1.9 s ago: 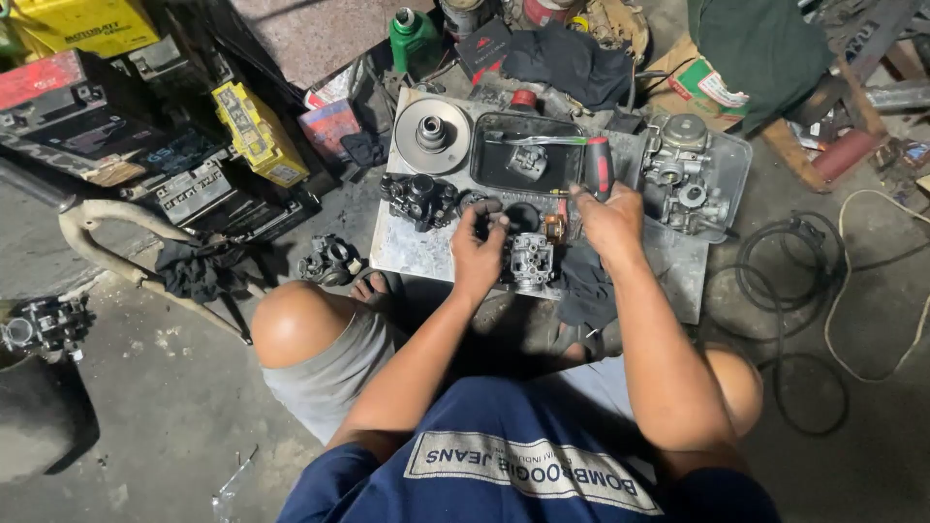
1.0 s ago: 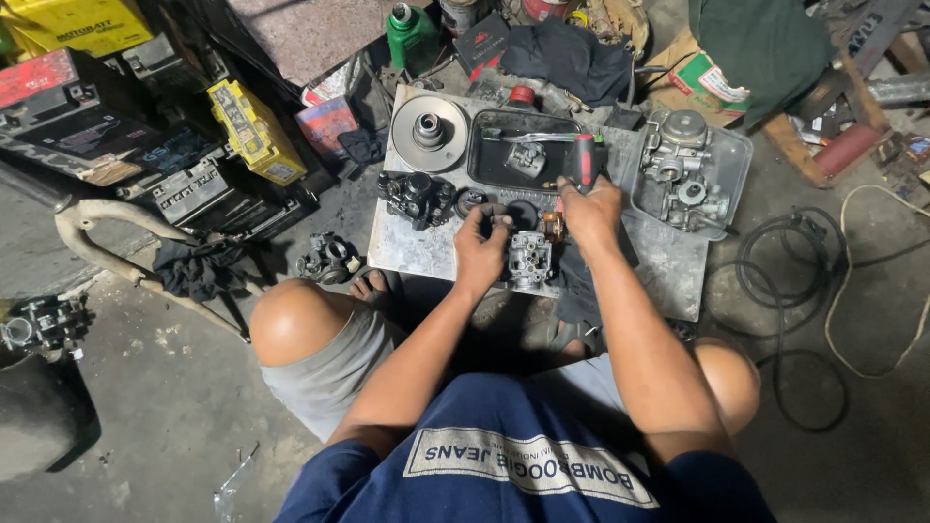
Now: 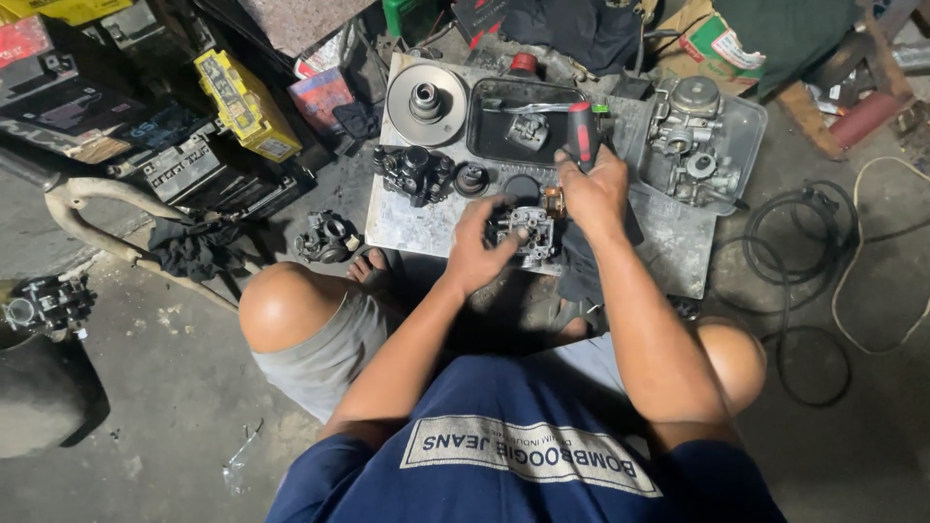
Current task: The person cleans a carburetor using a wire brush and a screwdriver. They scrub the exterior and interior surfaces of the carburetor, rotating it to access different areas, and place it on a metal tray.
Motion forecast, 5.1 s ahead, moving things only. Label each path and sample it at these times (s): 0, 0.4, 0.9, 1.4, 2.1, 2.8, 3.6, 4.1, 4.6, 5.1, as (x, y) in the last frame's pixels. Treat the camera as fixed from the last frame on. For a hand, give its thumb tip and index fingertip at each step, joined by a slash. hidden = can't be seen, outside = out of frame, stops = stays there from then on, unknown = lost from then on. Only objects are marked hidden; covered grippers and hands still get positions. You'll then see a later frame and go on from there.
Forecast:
silver carburetor body: (529, 234) (527, 234) (525, 236) (525, 235) (523, 222) (522, 217) (524, 225) (523, 227) (523, 226) (515, 219)
red and black screwdriver: (583, 141) (583, 141) (595, 142) (590, 145) (605, 142) (588, 153) (561, 173) (560, 175) (558, 174) (570, 164)
left hand: (523, 236)/(510, 198) (532, 274)/(517, 199) (532, 278)/(501, 188) (528, 278)/(502, 191) (529, 259)/(501, 194) (500, 244)/(503, 190) (502, 266)/(504, 196) (493, 263)/(506, 189) (494, 263)/(506, 191) (515, 242)/(497, 178)
right hand: (565, 158)/(566, 161) (564, 157)/(565, 159) (560, 159)/(564, 152) (558, 162)/(562, 153) (570, 157)/(575, 147) (563, 173)/(567, 166) (544, 200)/(557, 202) (540, 203)/(555, 208) (541, 202)/(555, 207) (554, 190)/(559, 191)

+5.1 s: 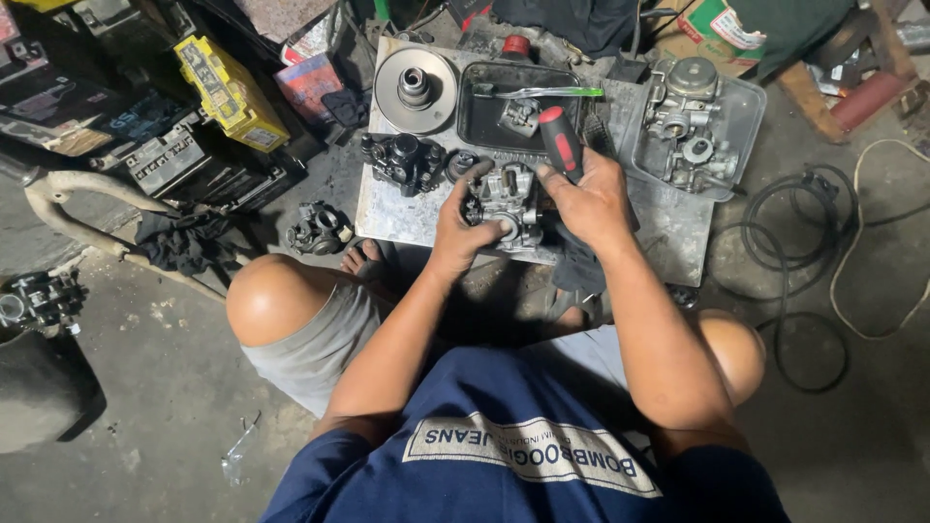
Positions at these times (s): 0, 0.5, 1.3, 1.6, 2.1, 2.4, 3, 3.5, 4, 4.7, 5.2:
red and black screwdriver: (562, 148) (522, 177) (559, 158) (543, 174) (542, 179) (550, 171) (617, 142) (612, 163) (612, 160) (588, 178) (584, 185)
left hand: (508, 230)/(488, 164) (525, 252)/(496, 169) (516, 247)/(494, 172) (496, 251)/(492, 182) (494, 234)/(489, 158) (501, 222)/(471, 135) (504, 223)/(454, 147) (527, 233)/(466, 175) (523, 235)/(485, 171) stops
right hand: (547, 176)/(552, 176) (504, 210)/(517, 201) (536, 190)/(545, 188) (538, 206)/(545, 209) (541, 211)/(548, 216) (550, 200)/(553, 201) (611, 154)/(583, 157) (598, 174)/(577, 161) (597, 174)/(582, 150) (562, 193)/(559, 176) (555, 200)/(556, 187)

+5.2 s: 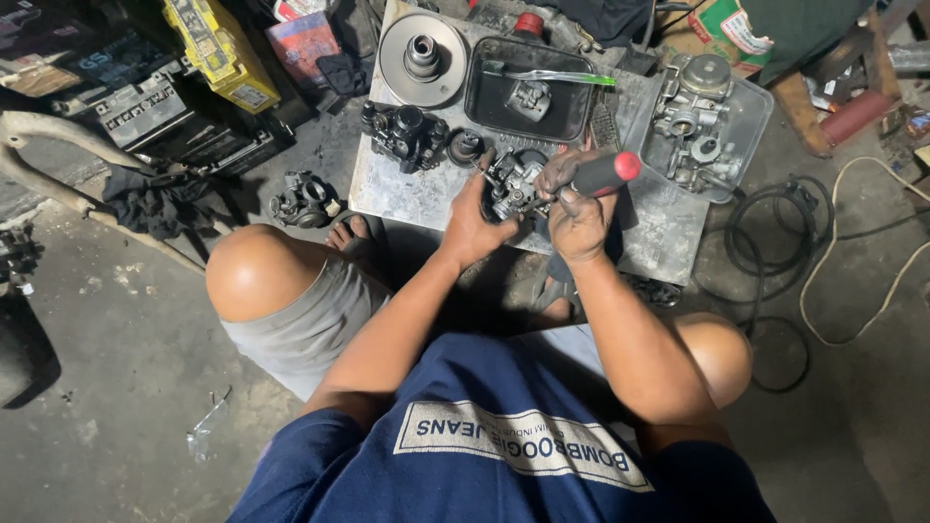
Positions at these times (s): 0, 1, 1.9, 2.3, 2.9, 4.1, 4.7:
red and black screwdriver: (596, 177) (556, 181) (589, 203) (588, 203) (586, 214) stops
right hand: (566, 189)/(567, 177) (522, 202)/(576, 146) (559, 204)/(578, 177) (559, 202)/(573, 179) (556, 206)/(564, 186) (568, 231)/(580, 178) (570, 234)/(583, 177)

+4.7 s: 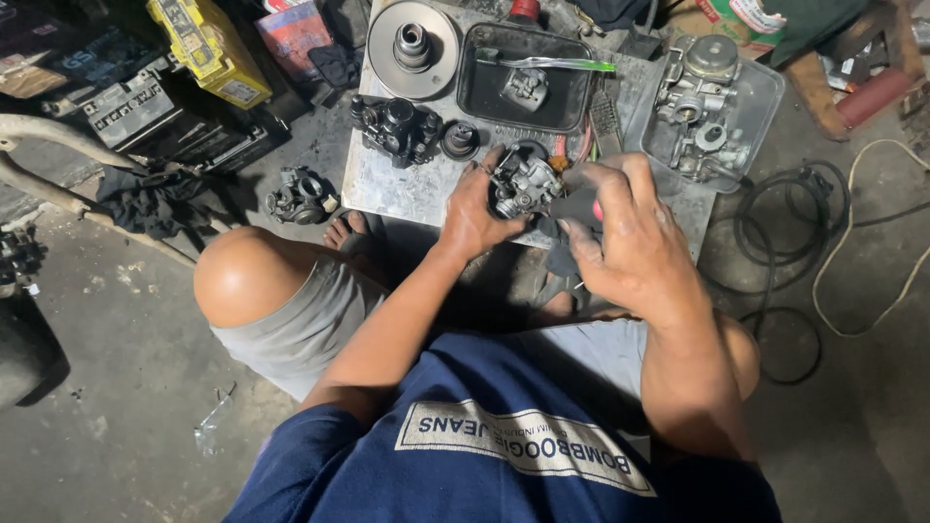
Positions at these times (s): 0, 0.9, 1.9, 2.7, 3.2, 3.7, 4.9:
silver carburetor body: (525, 182) (524, 182) (521, 180) (528, 184) (530, 184) (530, 185) (496, 165)
red and black screwdriver: (584, 211) (591, 201) (565, 193) (613, 141) (598, 158) (589, 167) hidden
left hand: (531, 224)/(500, 144) (530, 225)/(500, 145) (528, 223)/(499, 149) (533, 225)/(504, 152) (532, 223)/(502, 160) (530, 225)/(503, 160) (511, 194)/(463, 139)
right hand: (566, 229)/(578, 170) (570, 222)/(588, 170) (545, 222)/(549, 189) (595, 183)/(623, 167) (590, 192)/(609, 183) (582, 189)/(602, 180) (553, 149)/(556, 117)

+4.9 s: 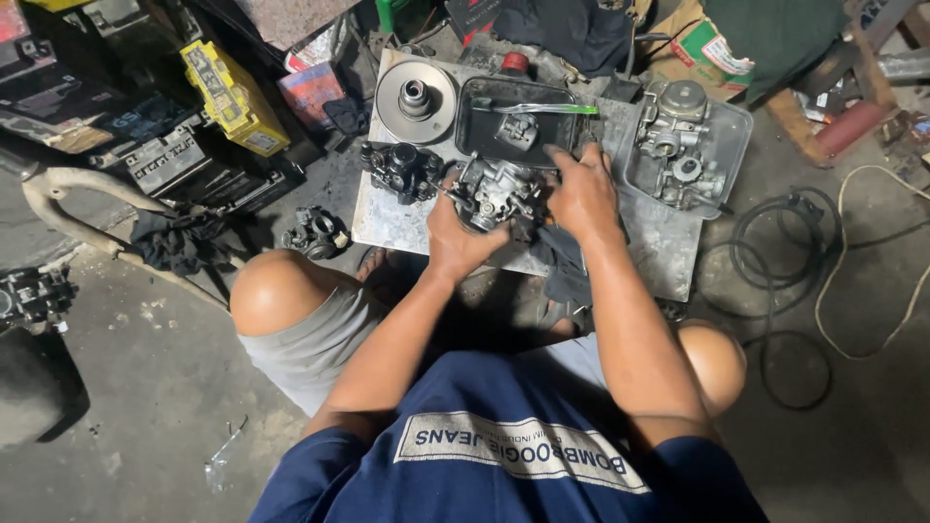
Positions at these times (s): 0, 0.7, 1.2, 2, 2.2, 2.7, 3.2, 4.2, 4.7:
silver carburetor body: (497, 195) (503, 158) (505, 138) (514, 88) (518, 102) (504, 119) (514, 134) (526, 157) (529, 160)
small dark-handled wire brush: hidden hidden hidden hidden hidden (584, 146) (587, 123) (595, 134) (567, 139)
black rectangular tub: (516, 119) (518, 130) (517, 140) (518, 148) stops
left hand: (512, 220)/(467, 171) (520, 190)/(470, 138) (527, 174)/(471, 120) (528, 121)/(491, 85) (537, 130)/(496, 91) (518, 158)/(480, 82) (511, 177)/(488, 86) (520, 199)/(505, 111) (520, 197)/(510, 112)
right hand: (550, 179)/(552, 151) (557, 189)/(570, 169) (549, 202)/(552, 189) (559, 162)/(575, 146) (567, 163)/(582, 138) (593, 163)/(596, 149) (611, 139)/(599, 129) (617, 146)/(624, 129) (576, 150)/(585, 133)

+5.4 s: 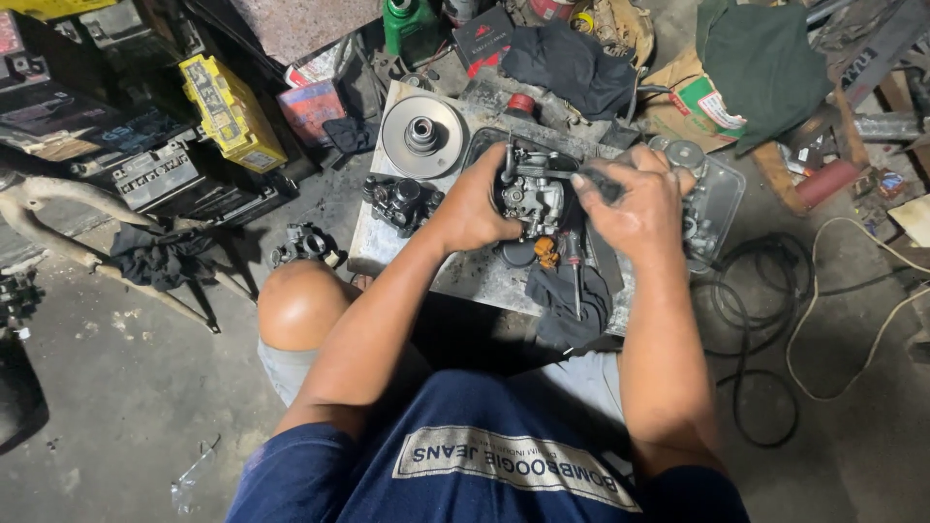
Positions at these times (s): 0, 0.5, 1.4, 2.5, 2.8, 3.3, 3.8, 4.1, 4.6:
silver carburetor body: (533, 193) (534, 191) (534, 186) (527, 176) (525, 176) (521, 171) (536, 187) stops
small dark-handled wire brush: (567, 176) (572, 181) (596, 166) (608, 158) (614, 153) (605, 169) (595, 172) (588, 177) (579, 192)
left hand: (520, 226)/(522, 157) (520, 225)/(522, 141) (507, 221)/(512, 152) (518, 218)/(515, 139) (519, 216)/(513, 137) (520, 212)/(511, 129) (524, 226)/(532, 143) (526, 228)/(522, 137) (525, 227)/(528, 132)
right hand: (580, 188)/(585, 171) (582, 193)/(586, 176) (601, 174)/(596, 165) (620, 167)/(617, 168) (627, 161)/(622, 162) (611, 174)/(612, 170) (603, 168)/(617, 169) (594, 175)/(611, 174) (580, 187)/(596, 188)

